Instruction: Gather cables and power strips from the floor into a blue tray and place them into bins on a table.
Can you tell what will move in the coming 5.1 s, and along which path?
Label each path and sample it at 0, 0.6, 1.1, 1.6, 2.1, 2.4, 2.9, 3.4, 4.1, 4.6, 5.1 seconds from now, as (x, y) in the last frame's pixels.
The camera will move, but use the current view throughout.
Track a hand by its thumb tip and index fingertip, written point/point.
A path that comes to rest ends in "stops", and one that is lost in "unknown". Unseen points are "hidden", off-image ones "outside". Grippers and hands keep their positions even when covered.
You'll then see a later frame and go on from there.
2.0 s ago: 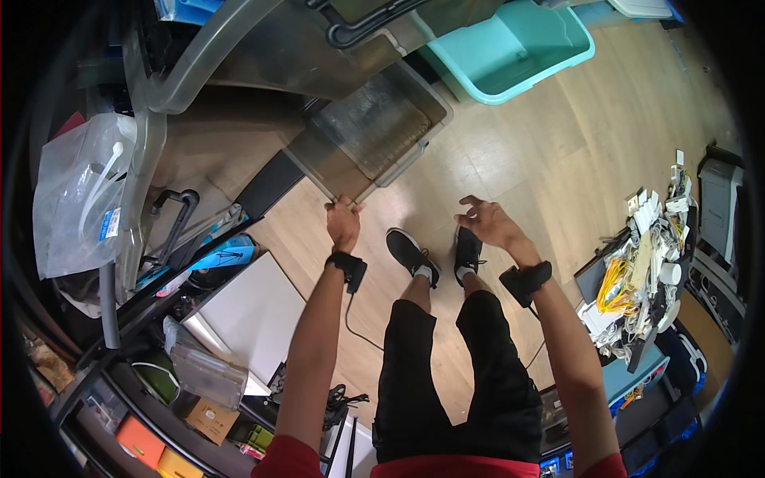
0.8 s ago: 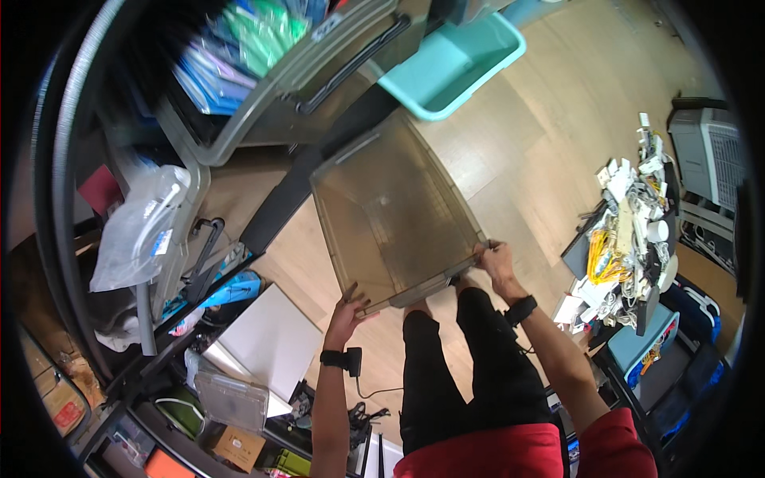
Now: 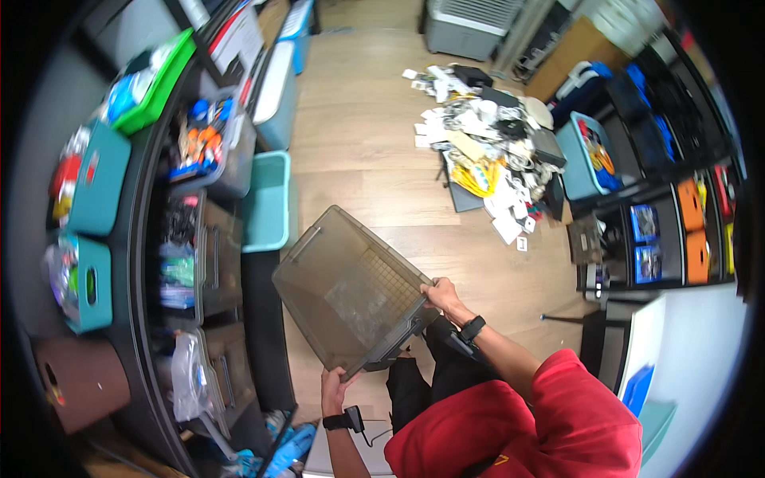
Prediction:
translucent gray plastic bin: (354, 290) (514, 315) (618, 358) (647, 357) (650, 354) (649, 356) (659, 344) (666, 330) (669, 326) stops
shallow blue tray: (637, 390) (637, 390) (637, 390) (637, 390) (637, 390) (637, 390) (637, 390) (637, 390) (637, 390) (637, 390) (625, 406)
left hand: (342, 371)/(341, 358) (440, 381)/(443, 367) (586, 368)/(592, 351) (643, 330)/(642, 327) (651, 324)/(650, 322) (654, 326)/(654, 323) (664, 318)/(663, 313) (670, 303)/(668, 300) (679, 299)/(672, 297) (633, 370)/(635, 361) (619, 390)/(619, 383)
right hand: (420, 285)/(425, 293) (555, 388)/(552, 391) (595, 441)/(591, 443) (628, 425)/(626, 425) (636, 412)/(635, 412) (638, 410)/(637, 409) (654, 394)/(651, 394) (664, 375)/(658, 378) (670, 368)/(661, 368) (619, 419)/(618, 419) (603, 428)/(605, 426)

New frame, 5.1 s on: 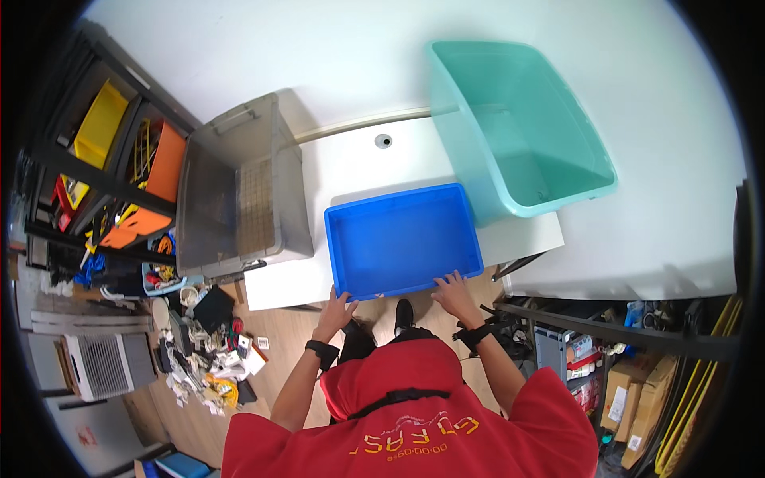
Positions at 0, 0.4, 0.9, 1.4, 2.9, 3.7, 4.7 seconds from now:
left hand: (356, 302)/(349, 293) (335, 328)/(321, 313) (304, 434)/(303, 432) (334, 469)/(343, 467) outside outside outside
right hand: (432, 297)/(435, 278) (397, 306)/(396, 287) (299, 393)/(294, 381) (268, 446)/(265, 439) outside outside outside/(234, 476)

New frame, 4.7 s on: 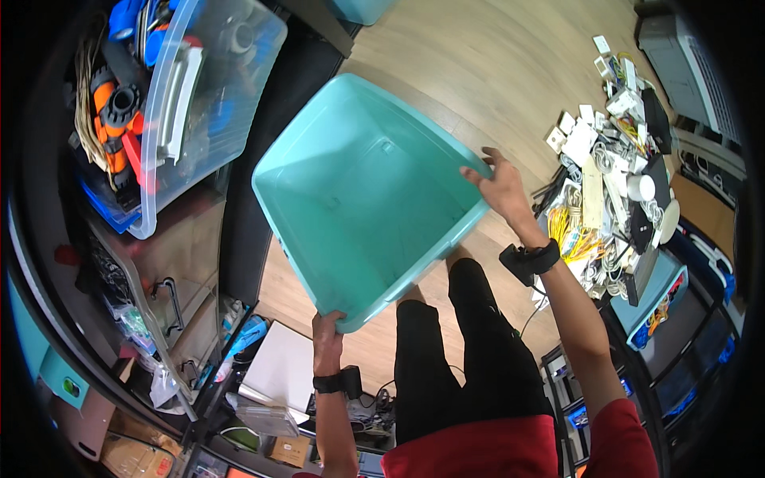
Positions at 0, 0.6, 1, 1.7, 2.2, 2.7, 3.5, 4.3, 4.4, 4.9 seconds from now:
large teal plastic bin: (368, 201) (486, 239) (553, 349) (494, 477) outside outside outside outside outside outside
left hand: (341, 312)/(338, 298) (327, 343)/(328, 312) (312, 353)/(324, 323) (400, 464)/(415, 457) outside outside outside outside stops
right hand: (468, 166)/(490, 147) (584, 258)/(597, 245) (577, 405)/(588, 393) outside outside outside outside outside stops

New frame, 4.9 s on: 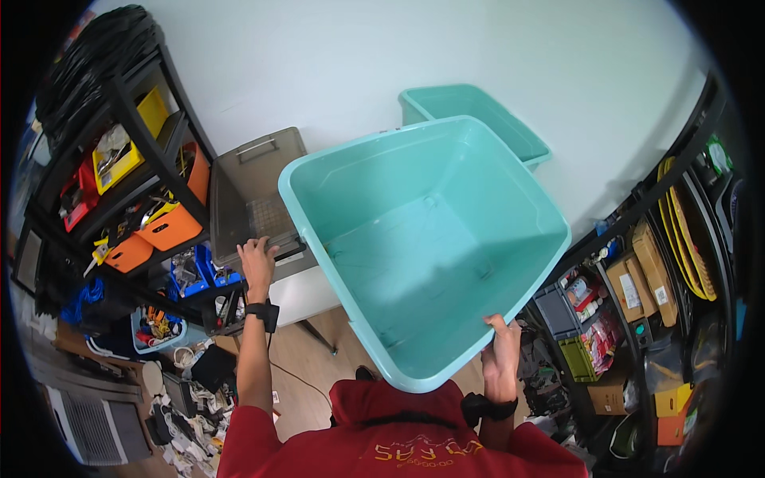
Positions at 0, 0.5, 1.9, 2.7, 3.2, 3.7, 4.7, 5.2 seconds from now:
large teal plastic bin: (422, 249) (423, 249) (417, 236) (386, 183) (379, 174) (375, 167) (379, 165) (374, 171)
shallow blue tray: (418, 203) (418, 203) (418, 203) (418, 203) (418, 203) (418, 203) (413, 270) (434, 282)
left hand: (274, 247)/(266, 239) (280, 248)/(269, 235) (346, 328)/(336, 317) (317, 227)/(309, 222) (318, 194)/(311, 191) (318, 184)/(310, 184) (320, 181)/(312, 180) (313, 188)/(305, 186)
right hand: (487, 316)/(490, 307) (484, 323)/(488, 310) (527, 211)/(514, 206) (484, 156)/(474, 144) (462, 133)/(459, 135) (452, 118)/(443, 116) (466, 257)/(471, 249) (503, 288)/(502, 282)

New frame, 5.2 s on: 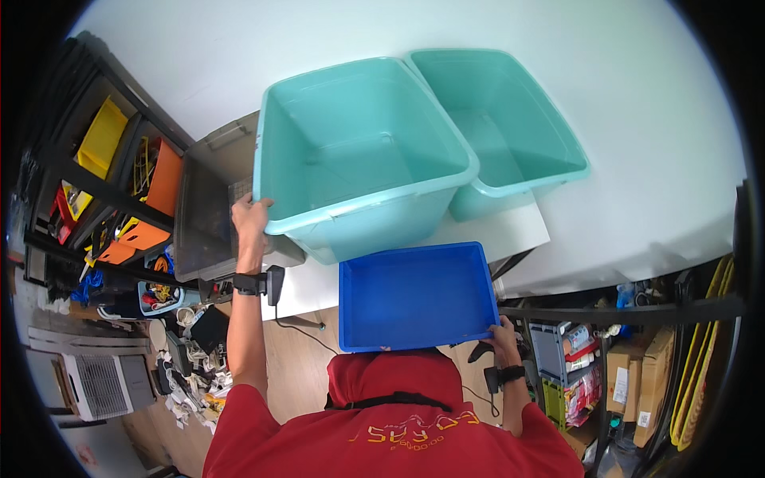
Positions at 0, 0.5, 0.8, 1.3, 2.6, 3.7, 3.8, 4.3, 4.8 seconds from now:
shallow blue tray: (416, 296) (471, 296) (478, 290) (504, 272) (488, 254) (502, 253) stops
left hand: (264, 202)/(259, 195) (273, 222)/(269, 215) (285, 238)/(270, 231) (278, 244)/(279, 245) (426, 285)/(419, 287) (421, 278)/(415, 278) (390, 287)/(387, 286) (240, 268)/(223, 251) (242, 275)/(243, 271)
right hand: (488, 327)/(489, 318) (532, 346)/(535, 334) (541, 331)/(544, 322) (560, 316)/(565, 307) (523, 278)/(526, 275) (526, 277)/(526, 284) (525, 278)/(533, 283) (456, 256)/(465, 239) (410, 231)/(409, 213)

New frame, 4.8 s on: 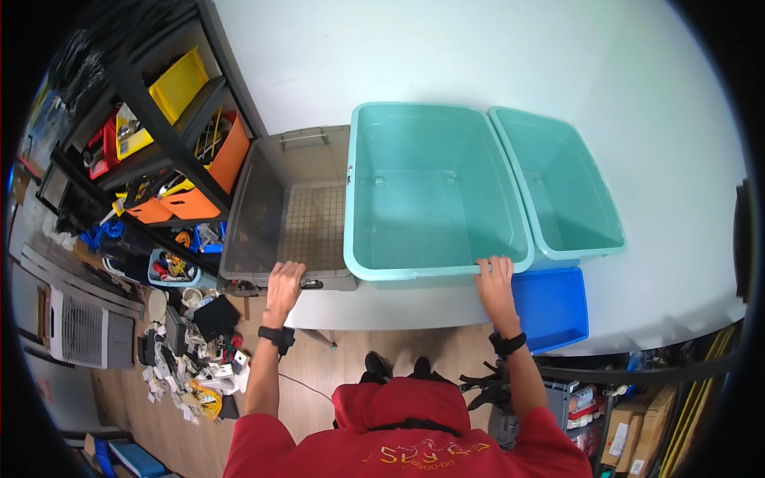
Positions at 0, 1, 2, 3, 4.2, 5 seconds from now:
translucent gray plastic bin: (293, 209) (283, 343) (248, 403) (327, 414) (448, 399) (457, 319)
large teal plastic bin: (433, 196) (428, 197) (340, 196) (313, 193) stops
left hand: (296, 279)/(300, 275) (301, 438)/(301, 431) outside outside outside (435, 412)/(445, 403)
right hand: (475, 276)/(480, 259) (509, 253)/(519, 247) (405, 250)/(424, 236) (410, 320)/(415, 308) (510, 386)/(517, 374) (528, 286)/(522, 281)

